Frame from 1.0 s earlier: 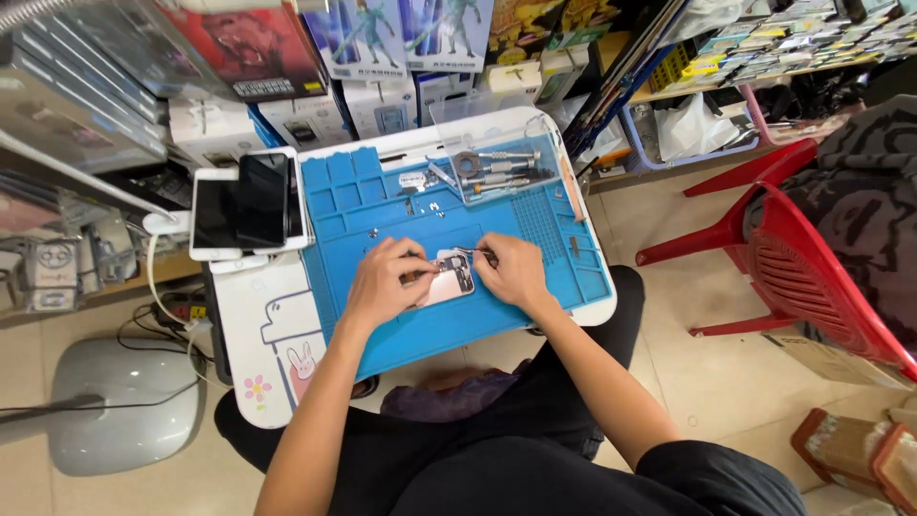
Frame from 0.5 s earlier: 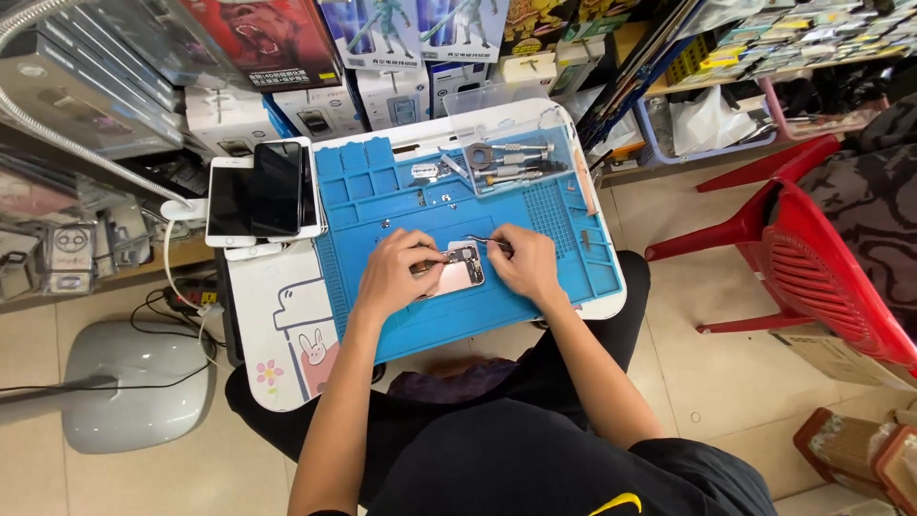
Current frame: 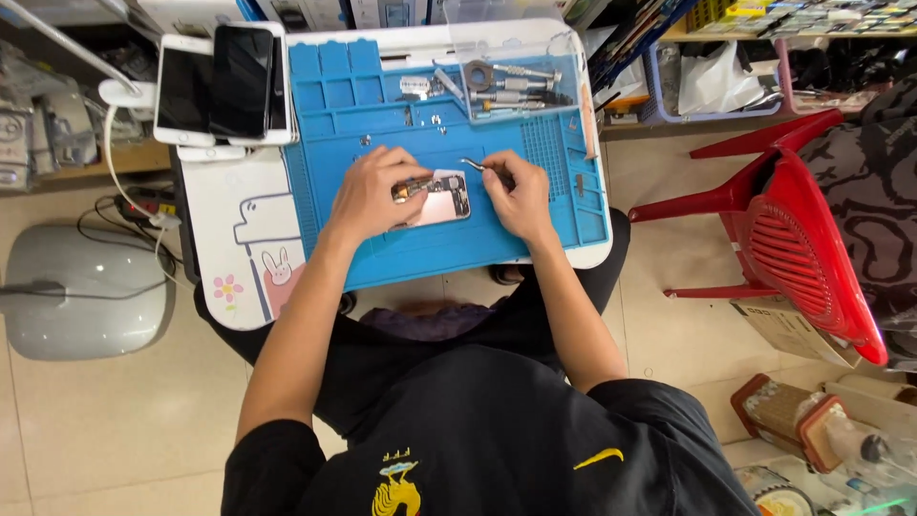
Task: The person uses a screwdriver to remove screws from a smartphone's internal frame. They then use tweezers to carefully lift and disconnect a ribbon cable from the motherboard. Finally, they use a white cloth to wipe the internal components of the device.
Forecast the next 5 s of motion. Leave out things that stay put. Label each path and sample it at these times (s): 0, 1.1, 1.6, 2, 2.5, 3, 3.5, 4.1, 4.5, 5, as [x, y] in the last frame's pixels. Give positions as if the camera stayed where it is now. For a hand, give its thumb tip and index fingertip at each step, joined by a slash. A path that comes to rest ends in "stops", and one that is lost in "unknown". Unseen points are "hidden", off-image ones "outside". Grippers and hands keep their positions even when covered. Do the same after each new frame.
metal tweezers: [483, 168] [491, 173] [502, 179] stops
white cloth: hidden [438, 166] [438, 166] [438, 166] [438, 166] [438, 166] [438, 166] [447, 156] [435, 143] [435, 143]
right hand: [490, 167]/[484, 168] [489, 171]/[487, 167] [438, 207]/[428, 185] [440, 206]/[432, 190] [439, 196]/[440, 189] [470, 185]/[471, 178] [467, 184]/[465, 175] stops

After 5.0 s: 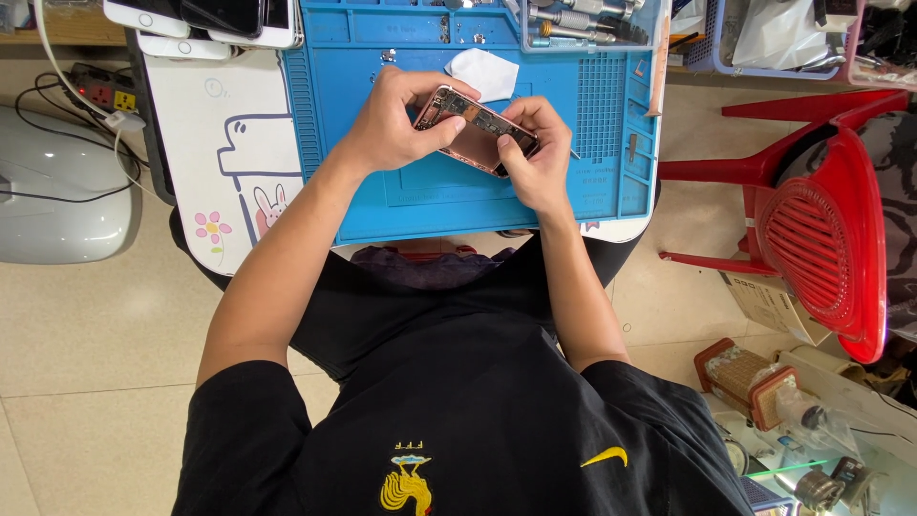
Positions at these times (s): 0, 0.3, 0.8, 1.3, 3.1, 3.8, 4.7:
opened pink smartphone: [474, 130] [473, 133] [447, 156] [410, 207] [445, 184] stops
white cloth: [483, 75] [483, 75] [483, 75] [485, 78] hidden outside hidden
left hand: [463, 120]/[476, 105] [462, 122]/[475, 107] [428, 144]/[439, 106] [389, 207]/[392, 181] [421, 168]/[411, 152] stops
right hand: [503, 134]/[505, 125] [501, 136]/[504, 127] [526, 102]/[515, 94] [501, 94]/[506, 103] unknown

